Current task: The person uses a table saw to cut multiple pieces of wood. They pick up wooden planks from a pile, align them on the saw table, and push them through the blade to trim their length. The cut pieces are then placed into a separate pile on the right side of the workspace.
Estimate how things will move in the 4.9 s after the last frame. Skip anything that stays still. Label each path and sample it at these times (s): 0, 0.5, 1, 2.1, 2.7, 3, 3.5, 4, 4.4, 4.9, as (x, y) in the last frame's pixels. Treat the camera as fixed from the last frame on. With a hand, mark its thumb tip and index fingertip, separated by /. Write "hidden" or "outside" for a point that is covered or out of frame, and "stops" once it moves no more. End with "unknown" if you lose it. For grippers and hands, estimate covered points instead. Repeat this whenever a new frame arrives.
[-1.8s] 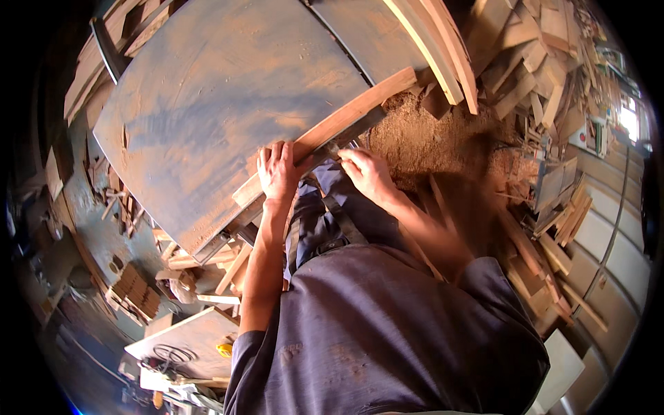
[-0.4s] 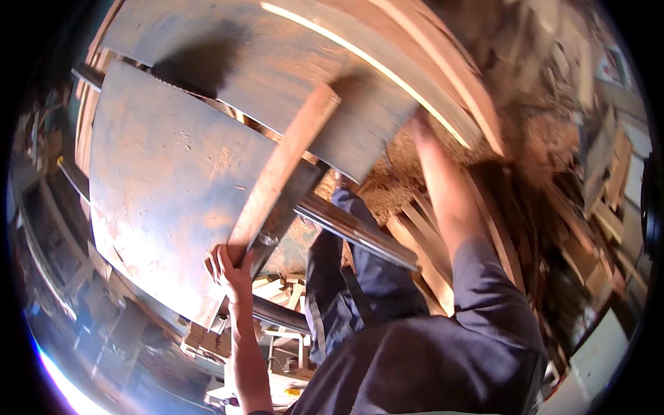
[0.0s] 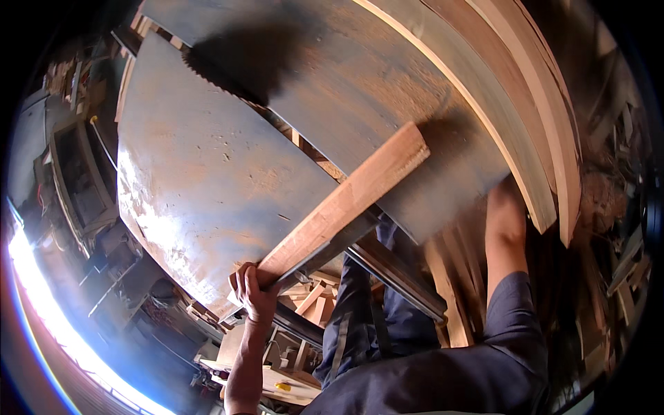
reddish wooden plank: (330, 215) (337, 224) (325, 224) (263, 221) (204, 184) (231, 221) (297, 259) (304, 262) (305, 263) (265, 333)
cracked reddish plank: (542, 93) (542, 93) (542, 93) (542, 93) (542, 93) (542, 93) (542, 93) (526, 37) (558, 82) (451, 258)
grey metal sliding saw table: (213, 176) (217, 174) (214, 177) (188, 175) (161, 154) (175, 165) (214, 193) (217, 195) (224, 204) (224, 204)
left hand: (280, 282)/(255, 266) (286, 284)/(259, 269) (283, 276)/(259, 262) (266, 238)/(245, 226) (220, 198)/(200, 188) (251, 218)/(228, 207) (302, 265)/(278, 252) (307, 273)/(284, 254) (311, 274)/(289, 256) (289, 334)/(272, 314)
right hand: (496, 112)/(491, 114) (496, 113)/(492, 116) (487, 123)/(483, 127) (271, 244)/(251, 220) (230, 199)/(207, 174) (263, 227)/(232, 201) (457, 206)/(455, 191) (551, 172)/(578, 151) (558, 210)/(551, 193) (480, 320)/(467, 301)

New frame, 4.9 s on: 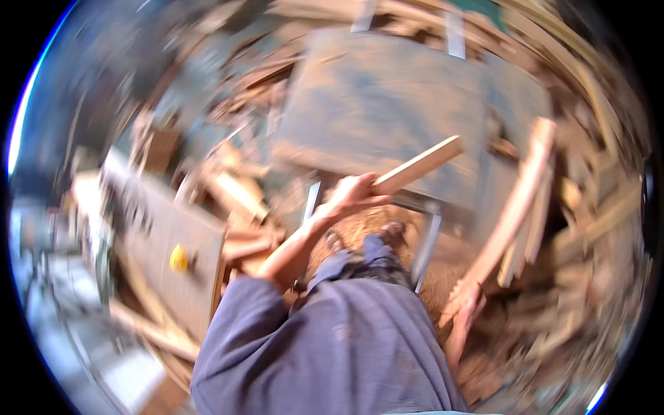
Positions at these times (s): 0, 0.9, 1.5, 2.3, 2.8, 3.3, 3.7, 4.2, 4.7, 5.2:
reddish wooden plank: (389, 183) (166, 254) (178, 253) stops
cracked reddish plank: (508, 223) (354, 190) (401, 210) (440, 198) (434, 197) (432, 198) (435, 207) (440, 209) (429, 206) (426, 203)
left hand: (387, 201)/(376, 183) (175, 248)/(160, 247) (357, 205)/(359, 179) (414, 204)/(415, 180) (420, 210)/(421, 187) (419, 213)/(422, 191) (420, 213)/(423, 192) (423, 209)/(426, 192) (416, 211)/(418, 190) (416, 205)/(416, 188)
right hand: (476, 284)/(463, 281) (411, 261)/(421, 244) (453, 242)/(464, 223) (490, 220)/(495, 204) (435, 212)/(442, 194) (440, 214)/(447, 196) (491, 232)/(491, 210) (500, 232)/(500, 211) (493, 231)/(492, 208) (491, 228)/(489, 206)

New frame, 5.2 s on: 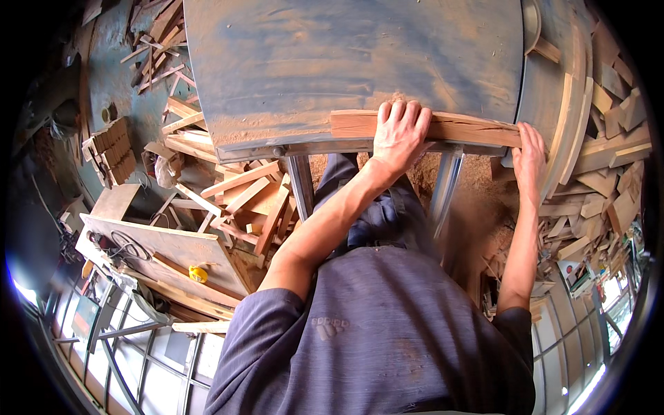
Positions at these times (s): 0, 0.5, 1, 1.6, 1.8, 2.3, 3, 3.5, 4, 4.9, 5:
cracked reddish plank: (440, 126) (454, 130) (491, 116) (495, 34) (491, 23) (471, 23) (454, 91) (450, 109) (448, 110) (441, 125) (441, 125)
long reddish-brown plank: (577, 99) (577, 99) (577, 99) (577, 99) (577, 99) (577, 99) (577, 99) (577, 99) (577, 123) (519, 135) (501, 127)
pale plank with pointed end: (580, 132) (580, 132) (580, 132) (580, 132) (580, 132) (580, 132) (573, 121) (567, 127) (576, 122) stops
grey metal sliding saw table: (350, 60) (350, 60) (386, 0) outside outside outside outside outside outside (370, 13) (370, 13)
left hand: (428, 137)/(426, 115) (422, 139)/(417, 111) (415, 115)/(402, 83) (412, 35)/(399, 4) (410, 22)/outside (411, 23)/outside (403, 95)/(396, 66) (398, 115)/(393, 86) (398, 113)/(394, 81) (530, 107)/(516, 108) (504, 86)/(495, 93)
right hand: (523, 150)/(522, 123) (517, 146)/(517, 121) (443, 123)/(447, 102) (442, 36)/(444, 23) (438, 24)/(439, 13) (437, 35)/(443, 15) (557, 156)/(568, 158) (546, 175)/(553, 185) (565, 194)/(559, 186) (541, 239)/(554, 234) (542, 231)/(555, 226)

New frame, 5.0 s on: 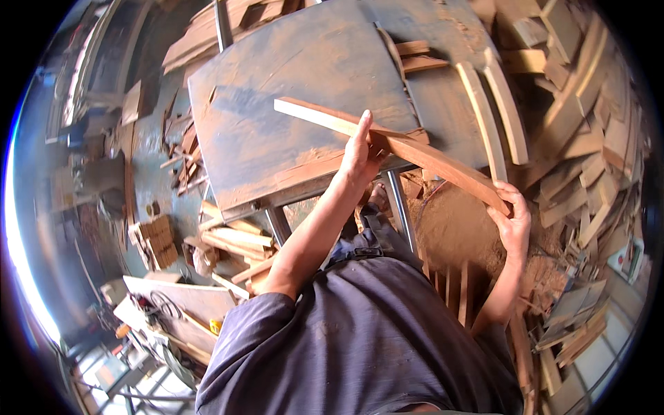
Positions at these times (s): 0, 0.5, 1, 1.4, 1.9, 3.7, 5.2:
cracked reddish plank: (330, 164) (330, 164) (330, 164) (330, 164) (330, 160) (362, 160) (362, 163)
long reddish-brown plank: (399, 145) (372, 135) (366, 127) (364, 135) (364, 135) (371, 128) (350, 146)
left hand: (367, 115)/(376, 124) (365, 128)/(371, 131) (360, 140)/(342, 122) (357, 147)/(339, 134) (358, 150)/(341, 136) (347, 168)/(337, 140) (343, 181)/(333, 151)
right hand: (492, 209)/(500, 195) (483, 156)/(478, 128) (480, 122)/(466, 103) (470, 119)/(455, 101) (470, 114)/(455, 96) (371, 156)/(367, 137) (477, 138)/(486, 124)

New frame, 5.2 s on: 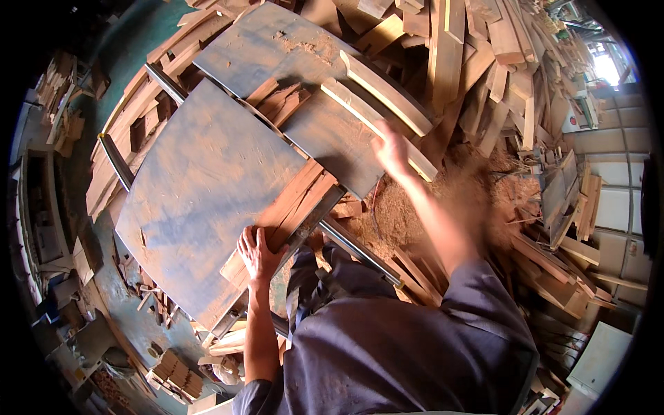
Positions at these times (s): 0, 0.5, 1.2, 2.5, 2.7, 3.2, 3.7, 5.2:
cracked reddish plank: (288, 228) (291, 228) (292, 226) (307, 232) (311, 242) (318, 249) (329, 253) (379, 101)
long reddish-brown plank: (274, 215) (276, 219) (278, 219) (298, 226) (300, 243) (309, 251) (316, 255) (374, 103)
pale plank with pointed end: (388, 93) (383, 96) (404, 177) (400, 211) (396, 211) (434, 209) (447, 267) (491, 210)
grey metal sliding saw table: (210, 197) (214, 202) (216, 203) (223, 217) (227, 221) (228, 225) (233, 224) (243, 235)
left hand: (285, 249)/(262, 230) (287, 251)/(260, 229) (288, 245)/(262, 220) (300, 255)/(283, 242) (301, 258)/(290, 246) (311, 264)/(296, 248) (321, 274)/(303, 241) (384, 103)/(364, 90)
right hand: (375, 140)/(376, 122) (404, 125)/(412, 115) (426, 214)/(414, 207) (420, 251)/(412, 236) (419, 246)/(408, 234) (440, 237)/(429, 228) (445, 287)/(439, 279) (492, 245)/(483, 238)

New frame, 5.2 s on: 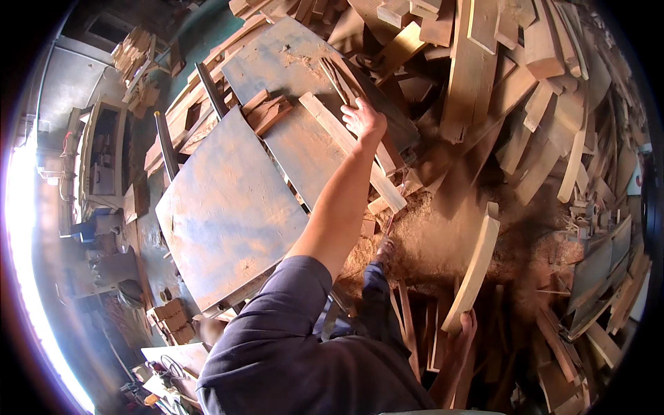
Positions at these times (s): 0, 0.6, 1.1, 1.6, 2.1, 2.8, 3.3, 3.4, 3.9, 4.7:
pale plank with pointed end: (476, 270) (343, 239) (273, 282) (301, 255) (250, 243) (248, 249) (283, 248) (278, 248) (288, 245) (250, 183)
grey metal sliding saw table: (228, 213) (228, 213) (228, 213) (228, 213) (228, 213) (228, 213) (240, 213) (239, 211) (234, 211) (217, 169)
left hand: (380, 118)/(359, 102) (342, 271)/(352, 241) (252, 306)/(274, 279) (219, 274)/(237, 280) (239, 256)/(255, 249) (254, 259)/(247, 238) (284, 268)/(271, 245) (281, 270)/(266, 248) (281, 266)/(267, 249) (247, 202)/(235, 186)
right hand: (466, 314)/(464, 301) (357, 307)/(368, 285) (282, 280)/(293, 260) (338, 237)/(344, 227) (282, 228)/(287, 219) (307, 285)/(307, 269) (291, 271)/(290, 258) (284, 264)/(278, 253) (279, 257)/(274, 243) (249, 188)/(245, 179)

